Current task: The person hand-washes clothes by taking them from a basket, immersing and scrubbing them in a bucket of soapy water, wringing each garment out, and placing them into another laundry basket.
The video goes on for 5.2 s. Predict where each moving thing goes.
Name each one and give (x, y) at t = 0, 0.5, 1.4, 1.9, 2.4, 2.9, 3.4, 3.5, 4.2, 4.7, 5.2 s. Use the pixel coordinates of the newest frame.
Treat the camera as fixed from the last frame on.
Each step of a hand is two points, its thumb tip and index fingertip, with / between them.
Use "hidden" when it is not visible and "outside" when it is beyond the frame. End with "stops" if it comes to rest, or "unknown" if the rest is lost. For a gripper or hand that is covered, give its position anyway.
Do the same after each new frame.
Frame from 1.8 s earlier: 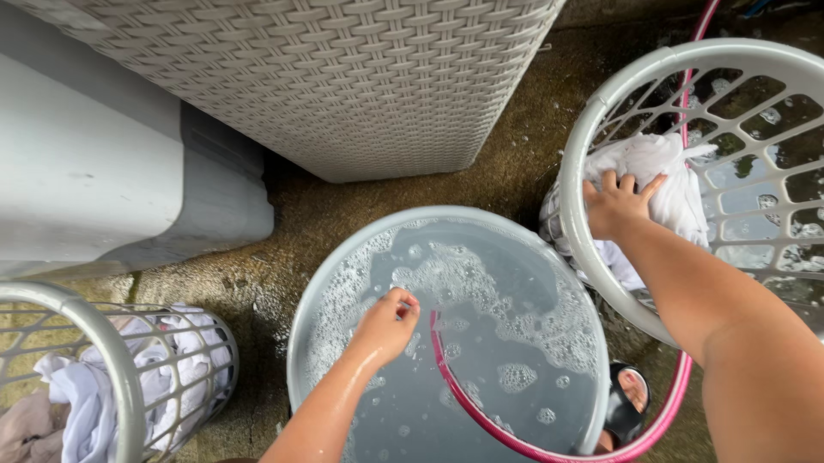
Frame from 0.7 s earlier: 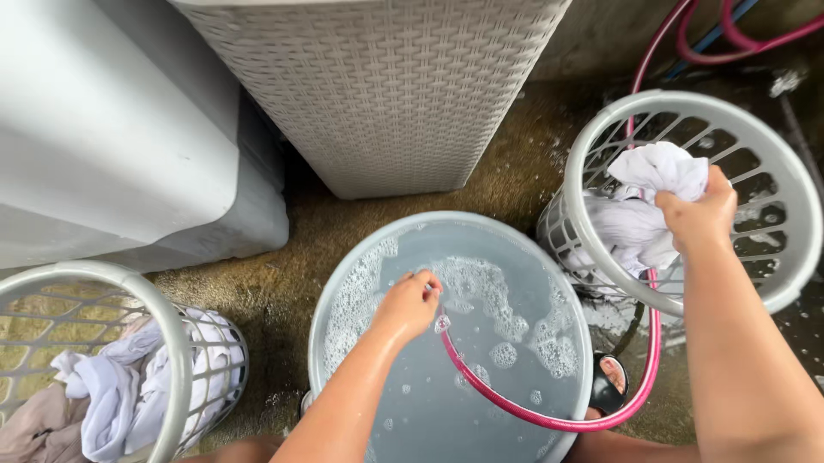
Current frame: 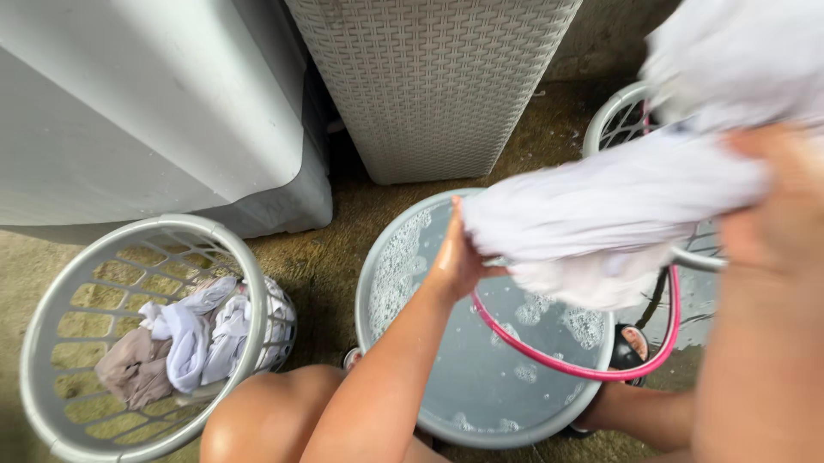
white shorts with elastic waistband: (612, 212) (467, 291) (469, 280) (492, 291) (478, 275) (491, 286) (539, 206) (536, 201) (482, 264) (501, 249) (535, 191)
white garment: (740, 64) (514, 250) (554, 316) stops
left hand: (461, 207)/(472, 212) (440, 302)/(424, 265) (486, 314)/(487, 312) (413, 256)/(407, 258) (460, 308)/(442, 267) (435, 267)/(437, 253) (371, 169)/(370, 138) (356, 163)/(328, 126) (432, 301)/(438, 264) (416, 242)/(415, 206) (371, 159)/(369, 100)
right hand: (748, 144)/(750, 109) (489, 330)/(500, 278) (465, 281)/(471, 278) (563, 244)/(565, 242) (495, 316)/(501, 262) (530, 273)/(530, 258) (736, 174)/(713, 160) (761, 175)/(734, 139) (516, 289)/(516, 256) (605, 253)/(581, 224) (751, 181)/(710, 123)

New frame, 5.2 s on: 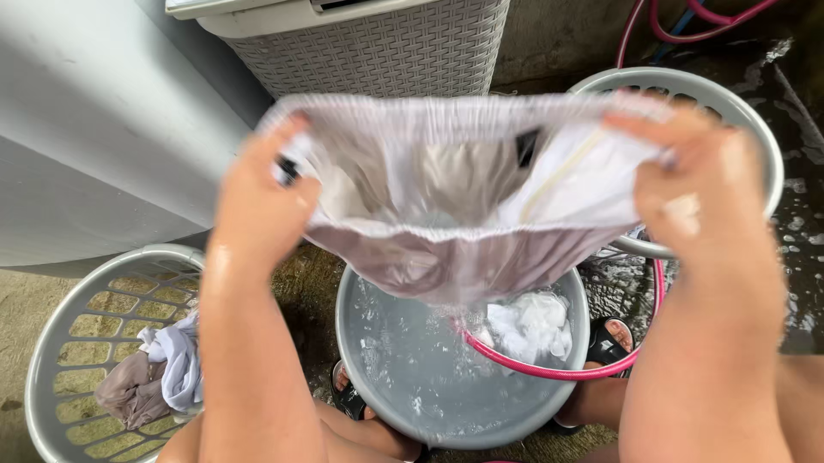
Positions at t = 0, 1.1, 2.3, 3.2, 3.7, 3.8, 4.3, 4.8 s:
white shorts with elastic waistband: (463, 199) (466, 276) (465, 324) (440, 251) (430, 216) (443, 216) (448, 269) (441, 319)
left hand: (307, 181)/(302, 126) (370, 254)/(386, 246) (419, 275)/(398, 235) (465, 262)/(486, 203) (457, 214)/(434, 188) (459, 219)/(444, 190) (461, 272)/(448, 259) (448, 305)/(438, 293)
right hand: (666, 174)/(619, 122) (555, 242)/(531, 219) (483, 314)/(465, 298) (443, 233)/(439, 195) (436, 206)/(431, 183) (448, 216)/(431, 203) (470, 206)/(460, 194) (480, 295)/(502, 275)

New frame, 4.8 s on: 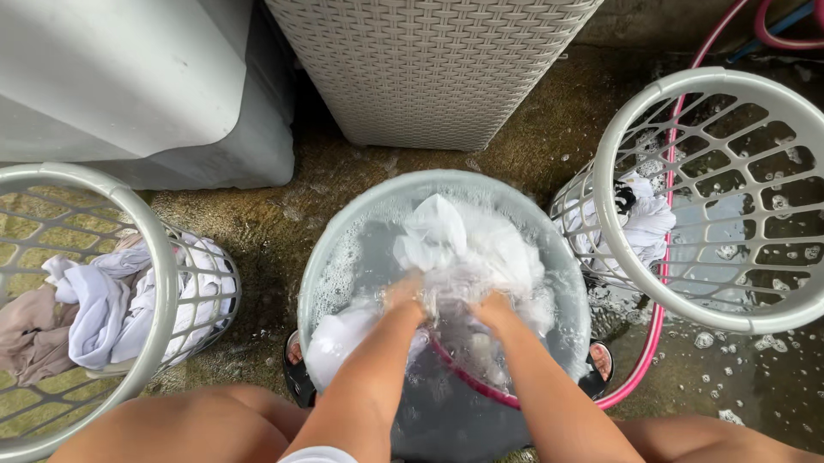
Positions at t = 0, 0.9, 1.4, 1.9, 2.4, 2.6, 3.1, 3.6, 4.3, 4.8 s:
white shorts with elastic waistband: (412, 309) (464, 312) (415, 308) (435, 284) (449, 298) (437, 321) (413, 242) (392, 150) (368, 182) (354, 201)
left hand: (424, 299)/(416, 281) (462, 332)/(478, 309) (439, 311)/(429, 296) (449, 285)/(450, 258) (445, 305)/(458, 278) (458, 325)/(481, 280) (428, 180)/(435, 156) (422, 145)/(404, 147) (378, 233)/(384, 176) (360, 135)/(357, 142)
right hand: (460, 291)/(487, 273) (505, 313)/(497, 289) (474, 272)/(483, 250) (480, 235)/(479, 220) (463, 321)/(473, 295) (459, 309)/(459, 282) (418, 313)/(402, 276) (395, 239)/(427, 213) (508, 232)/(467, 228) (379, 380)/(390, 379)

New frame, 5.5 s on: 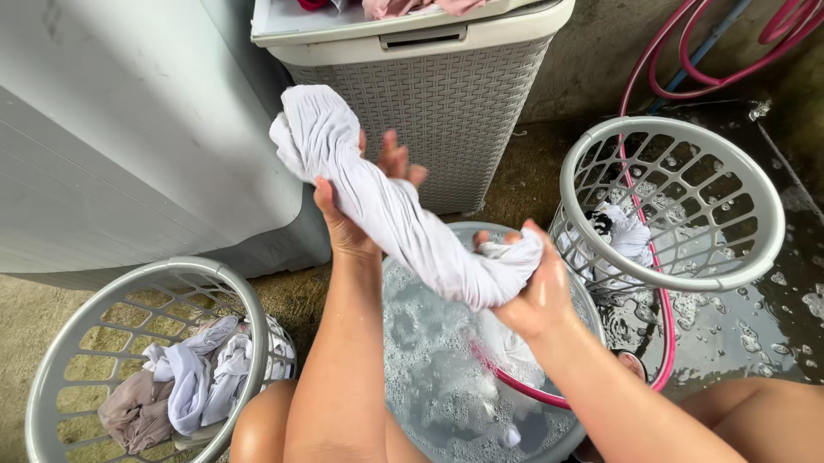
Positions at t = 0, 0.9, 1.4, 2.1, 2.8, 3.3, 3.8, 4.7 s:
white shorts with elastic waistband: (393, 212) (395, 214) (378, 216) (441, 233) (522, 217) (526, 228) (521, 249) (481, 295)
left hand: (327, 175)/(364, 143) (402, 184)/(378, 191) (351, 184)/(359, 195) (429, 193)/(431, 192) (528, 269)/(495, 188) (499, 238)/(485, 187) (409, 238)/(441, 214) (458, 343)/(446, 283)
right hand: (527, 220)/(517, 239) (429, 303)/(430, 299) (451, 321)/(462, 252) (535, 222)/(545, 226) (581, 184)/(547, 163) (593, 186)/(576, 172) (657, 170)/(644, 155) (503, 335)/(513, 284)

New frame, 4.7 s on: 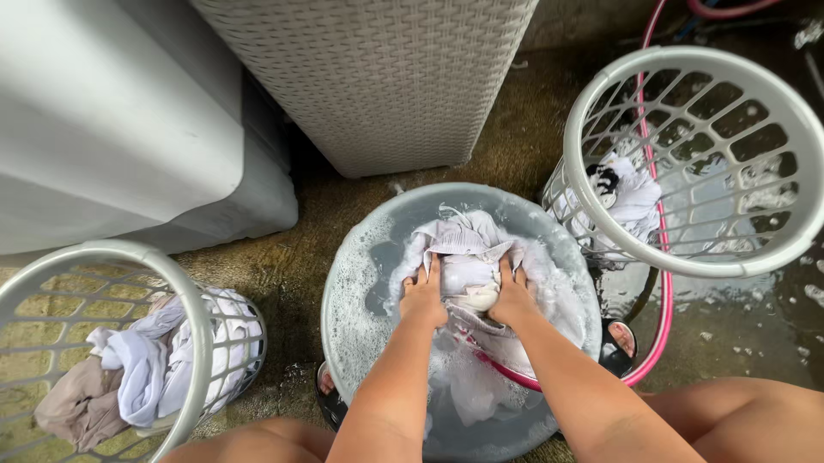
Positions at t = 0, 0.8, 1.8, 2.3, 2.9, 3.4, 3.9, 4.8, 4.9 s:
white shorts with elastic waistband: (470, 268) (487, 250) (458, 282) (553, 201) (482, 257) (459, 250) (465, 275) (472, 261) (472, 247)
left hand: (443, 322)/(431, 256) (372, 228)/(399, 213) (434, 308)/(403, 229) (429, 208)/(417, 188) (477, 270)/(465, 236) (413, 230)/(431, 229) (443, 246)/(447, 246) (430, 260)/(431, 234) (445, 241)/(436, 211)
right hand: (492, 309)/(505, 255) (597, 223)/(562, 203) (458, 305)/(460, 282) (683, 227)/(740, 197) (524, 225)/(482, 214) (532, 227)/(495, 199) (501, 282)/(467, 264) (511, 257)/(511, 282) (524, 245)/(526, 257)

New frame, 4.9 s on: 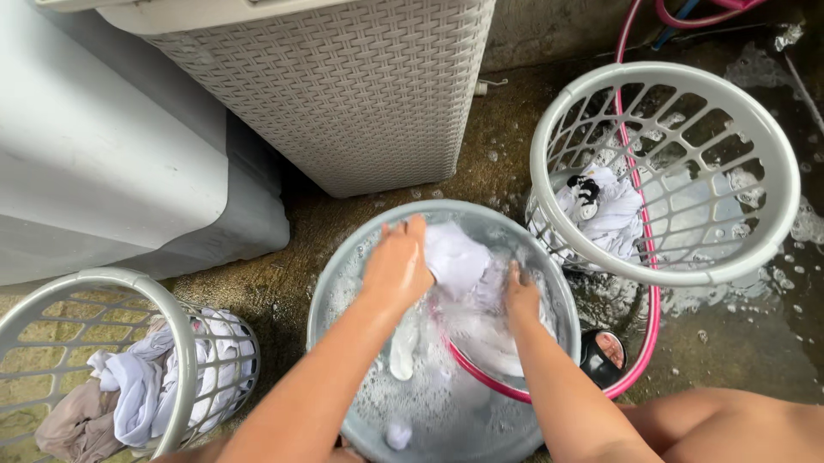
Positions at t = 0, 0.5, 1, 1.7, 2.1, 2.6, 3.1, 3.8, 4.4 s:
white shorts with elastic waistband: (457, 264) (448, 268) (442, 239) (417, 256) (438, 233) (410, 306) (433, 328) (451, 260) (420, 317)
left hand: (423, 259)/(414, 231) (425, 272)/(425, 258) (417, 245)/(422, 218) (335, 252)/(363, 240) (318, 252)/(355, 206) (397, 211)/(432, 239) (457, 254)/(453, 260) (363, 205)/(374, 189) (424, 242)/(431, 252)
right hand: (513, 260)/(516, 271) (499, 292)/(505, 280) (502, 238)/(502, 253) (483, 230)/(458, 210) (550, 199)/(497, 178) (393, 404)/(413, 384) (411, 433)/(405, 421) (505, 266)/(528, 194) (394, 426)/(391, 420)

